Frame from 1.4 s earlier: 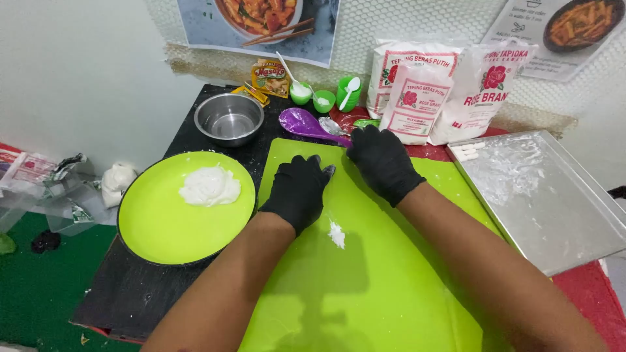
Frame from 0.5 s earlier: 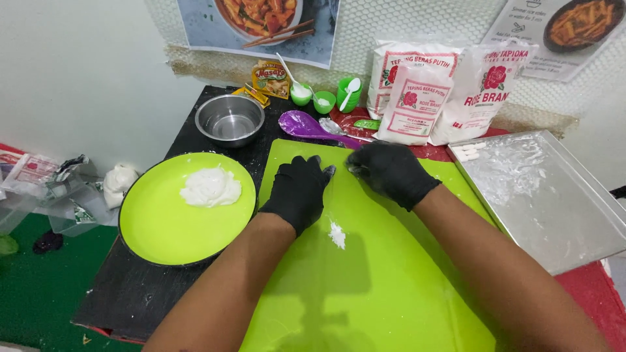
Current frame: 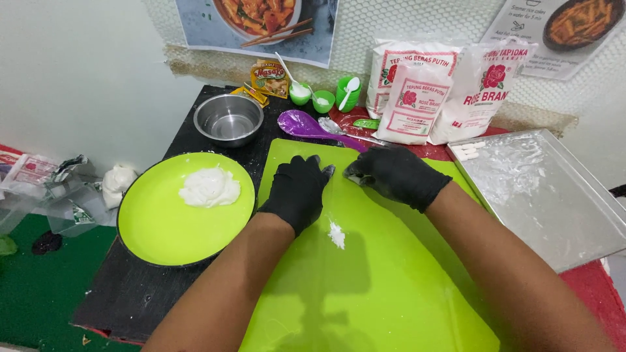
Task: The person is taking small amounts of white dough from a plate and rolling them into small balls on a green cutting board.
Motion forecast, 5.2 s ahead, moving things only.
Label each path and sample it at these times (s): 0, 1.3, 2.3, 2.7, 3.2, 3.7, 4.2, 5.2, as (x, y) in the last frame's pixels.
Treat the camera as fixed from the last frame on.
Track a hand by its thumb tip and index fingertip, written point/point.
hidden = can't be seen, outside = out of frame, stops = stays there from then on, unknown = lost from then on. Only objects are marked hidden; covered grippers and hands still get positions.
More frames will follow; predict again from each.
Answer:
small white dough piece: hidden hidden (358, 176) hidden hidden hidden hidden (392, 183)
left hand: (332, 178)/(322, 157) (326, 181)/(322, 155) (319, 186)/(333, 164) (321, 184)/(331, 163) (329, 182)/(326, 156) (336, 177)/(324, 155) (317, 186)/(330, 163) (315, 187)/(333, 162)
right hand: (359, 183)/(355, 175) (358, 189)/(360, 183) (365, 173)/(360, 167) (357, 178)/(358, 170) (363, 171)/(363, 160) (365, 179)/(367, 172) (373, 190)/(373, 183) (394, 184)/(393, 179)

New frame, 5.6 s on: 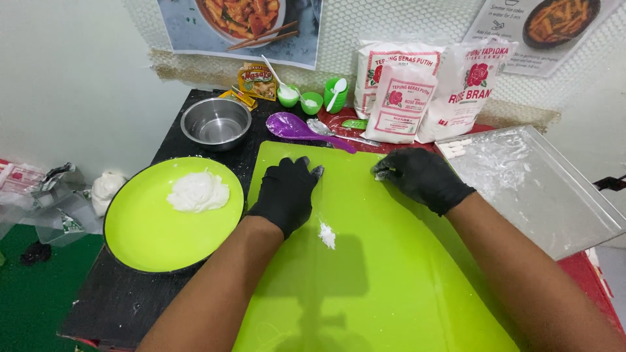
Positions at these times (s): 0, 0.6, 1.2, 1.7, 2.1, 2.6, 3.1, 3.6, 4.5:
small white dough piece: (378, 177) hidden hidden (421, 250) (442, 290) (437, 249) (439, 243) (428, 233) hidden
left hand: (309, 188)/(317, 157) (310, 188)/(320, 160) (312, 187)/(317, 156) (302, 191)/(320, 167) (303, 192)/(320, 167) (302, 186)/(320, 171) (303, 184)/(321, 170) (317, 181)/(319, 159) (301, 186)/(319, 170)
right hand: (378, 173)/(380, 170) (385, 210)/(387, 205) (381, 216)/(388, 212) (427, 252)/(417, 244) (443, 297)/(446, 290) (438, 253)/(433, 247) (429, 252)/(430, 236) (432, 233)/(432, 229) (386, 238)/(392, 234)

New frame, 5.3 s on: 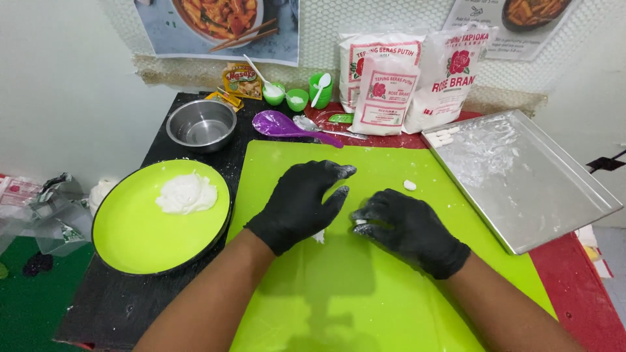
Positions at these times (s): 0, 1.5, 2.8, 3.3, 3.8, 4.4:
left hand: (347, 189)/(352, 172) (378, 224)/(381, 217) (375, 218)/(378, 210) (378, 213)/(378, 215) (375, 211)/(372, 211) (377, 218)/(373, 211)
right hand: (360, 229)/(362, 217) (379, 222)/(375, 211) (375, 221)/(376, 207) (374, 220)/(374, 197) (381, 213)/(379, 197) (371, 221)/(375, 204)

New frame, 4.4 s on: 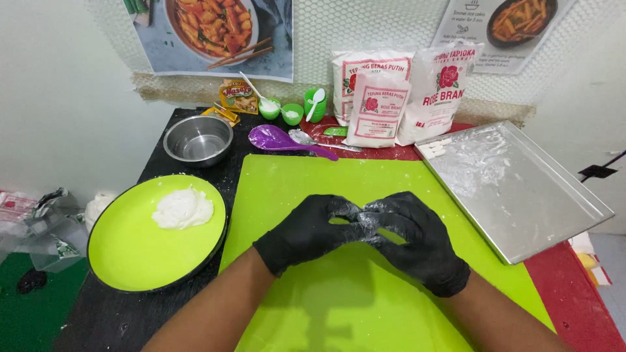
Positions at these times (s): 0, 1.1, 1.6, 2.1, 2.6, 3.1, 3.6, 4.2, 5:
small white dough piece: hidden hidden hidden hidden hidden (367, 227) (364, 240) (360, 246) hidden
left hand: (371, 230)/(367, 223) (310, 204)/(306, 201) stops
right hand: (366, 233)/(369, 216) (369, 264)/(370, 260) (380, 275)/(382, 271) (362, 250)/(362, 249) (366, 226)/(362, 222) (362, 233)/(355, 226) (359, 249)/(361, 233) (396, 267)/(383, 217) (346, 277)/(334, 217)

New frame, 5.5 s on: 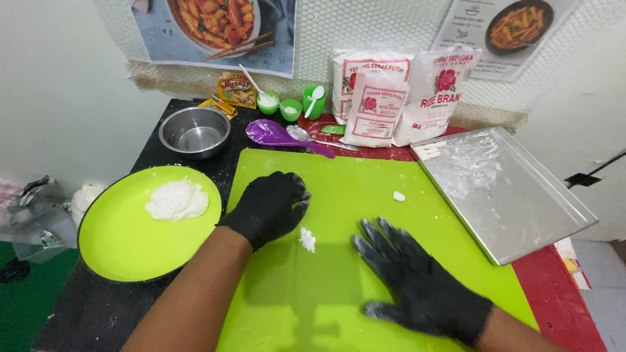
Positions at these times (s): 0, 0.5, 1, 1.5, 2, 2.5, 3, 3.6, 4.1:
small white dough piece: hidden (333, 221) (333, 217) (333, 213) (365, 244) (337, 214) (354, 235) (352, 232) (349, 230)
right hand: (365, 309)/(358, 243) (323, 247)/(314, 198) (379, 318)/(371, 252) (317, 226)/(311, 177) (392, 311)/(382, 245) (322, 229)/(317, 181) (374, 298)/(359, 236) (339, 256)/(329, 206) (358, 273)/(346, 219)

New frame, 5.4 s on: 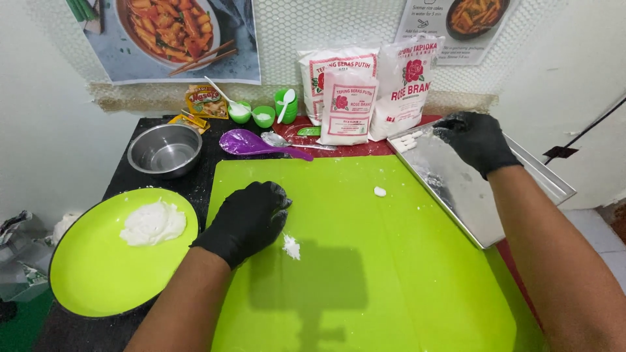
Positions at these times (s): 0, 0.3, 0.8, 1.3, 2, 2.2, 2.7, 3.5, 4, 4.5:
small white dough piece: (428, 132) (424, 139) (417, 136) stops
right hand: (436, 134)/(442, 123) (433, 141)/(434, 133) (425, 139)/(426, 131) (427, 137)/(429, 132) (428, 139)/(431, 136) (436, 122)/(439, 117) (380, 197)/(368, 189) (359, 201)/(355, 202) (359, 158)/(354, 156) (339, 241)/(338, 233)

